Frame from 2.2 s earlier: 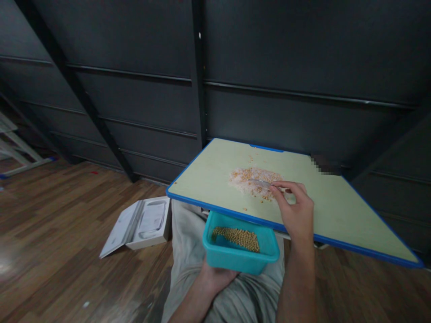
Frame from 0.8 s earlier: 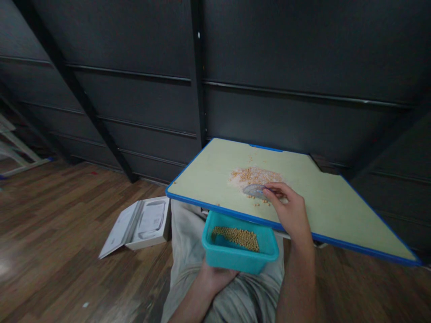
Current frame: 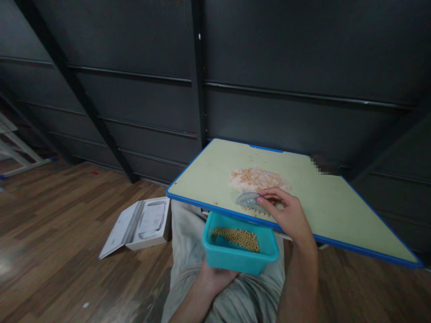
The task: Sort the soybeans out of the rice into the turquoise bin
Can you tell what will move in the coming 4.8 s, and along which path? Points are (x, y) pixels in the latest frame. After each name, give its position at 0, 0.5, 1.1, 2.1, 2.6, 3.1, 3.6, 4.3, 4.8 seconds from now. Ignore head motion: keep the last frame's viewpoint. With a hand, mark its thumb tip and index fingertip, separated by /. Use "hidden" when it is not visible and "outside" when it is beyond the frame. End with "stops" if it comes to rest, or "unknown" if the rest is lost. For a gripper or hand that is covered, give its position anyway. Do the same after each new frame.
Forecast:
clear plastic protractor: (250, 201) (247, 207) (255, 190) (257, 188) (255, 190) (257, 195) (259, 190) (253, 193) (251, 199)
right hand: (257, 198)/(256, 197) (254, 206)/(252, 202) (264, 190)/(262, 191) (266, 189)/(264, 188) (264, 190)/(262, 188) (264, 190)/(262, 190) (266, 188)/(266, 186) (262, 190)/(259, 190) (259, 195)/(257, 193)

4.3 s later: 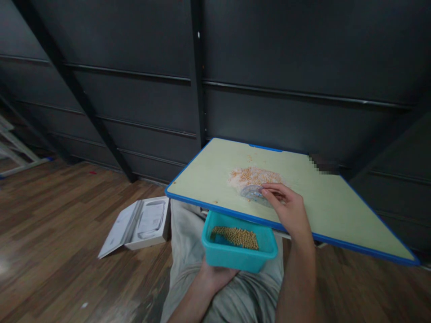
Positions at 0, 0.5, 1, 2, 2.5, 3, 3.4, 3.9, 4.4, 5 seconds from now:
clear plastic protractor: (253, 193) (251, 198) (252, 195) (258, 186) (255, 187) (254, 188) (254, 188) (252, 190) (256, 191) (247, 200)
right hand: (262, 190)/(259, 189) (259, 194)/(256, 193) (261, 192)/(260, 189) (267, 188)/(263, 184) (264, 189)/(261, 186) (263, 189)/(260, 186) (263, 189)/(259, 185) (261, 191)/(258, 187) (264, 189)/(264, 184) (257, 198)/(254, 196)

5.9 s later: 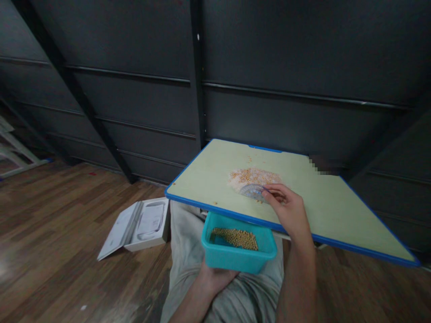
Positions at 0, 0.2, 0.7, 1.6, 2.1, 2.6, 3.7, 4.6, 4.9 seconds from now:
clear plastic protractor: (253, 191) (252, 192) (249, 199) (246, 204) (261, 198) (250, 206) (286, 187) (285, 190) (282, 192)
right hand: (262, 191)/(262, 190) (262, 192)/(260, 191) (258, 196)/(256, 195) (255, 203)/(254, 201) (271, 198)/(271, 199) (258, 204)/(259, 203) (294, 189)/(296, 188) (294, 190)/(294, 187) (292, 191)/(292, 187)

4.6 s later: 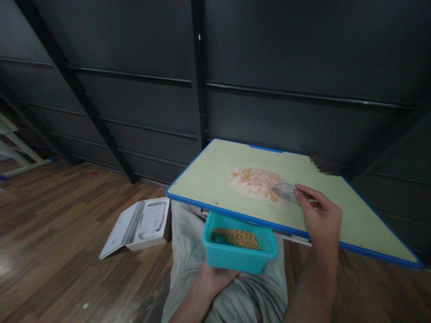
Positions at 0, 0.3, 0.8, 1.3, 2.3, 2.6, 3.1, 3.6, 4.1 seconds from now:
clear plastic protractor: (286, 190) (282, 192) (277, 195) (273, 199) (247, 208) (254, 206) (261, 195) (265, 189) (264, 189)
left hand: (230, 234)/(238, 232) (230, 236)/(238, 233) (231, 237)/(237, 232) (231, 235)/(239, 229) (235, 232)/(242, 223) (234, 234)/(240, 227) (230, 237)/(237, 234) (231, 235)/(239, 229) (230, 236)/(240, 229)
right hand: (295, 190)/(295, 188) (292, 191)/(292, 188) (287, 194)/(286, 191) (282, 197)/(281, 195) (257, 207)/(255, 204) (265, 206)/(261, 204) (272, 197)/(268, 196) (275, 191)/(273, 191) (274, 191)/(272, 191)

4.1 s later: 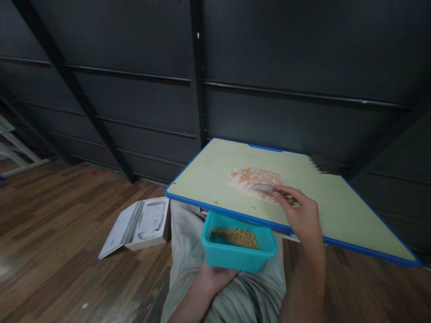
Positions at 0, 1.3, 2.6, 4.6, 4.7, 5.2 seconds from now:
clear plastic protractor: (264, 188) (256, 195) (253, 196) (250, 204) stops
right hand: (274, 190)/(272, 190) (266, 198)/(263, 193) (264, 200)/(261, 196) (261, 205)/(257, 202) stops

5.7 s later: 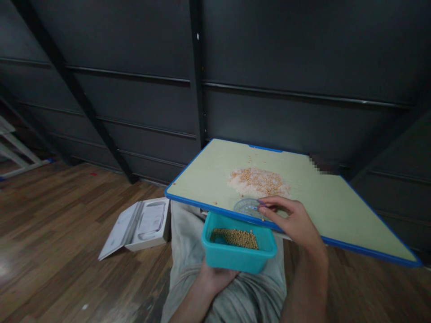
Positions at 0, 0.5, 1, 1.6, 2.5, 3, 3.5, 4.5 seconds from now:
clear plastic protractor: (249, 207) (250, 206) (254, 194) (262, 188) (249, 206) (270, 183) (268, 186) (263, 189)
left hand: (234, 233)/(242, 223) (234, 233)/(241, 220) (230, 235)/(239, 227) (231, 240)/(236, 233) (232, 233)/(239, 221) (231, 238)/(238, 232) stops
right hand: (259, 208)/(255, 205) (260, 205)/(256, 202) (263, 195)/(261, 193) (270, 189)/(271, 188) (261, 205)/(257, 203) (278, 188)/(279, 187) (275, 187)/(276, 187) (270, 190)/(272, 188)

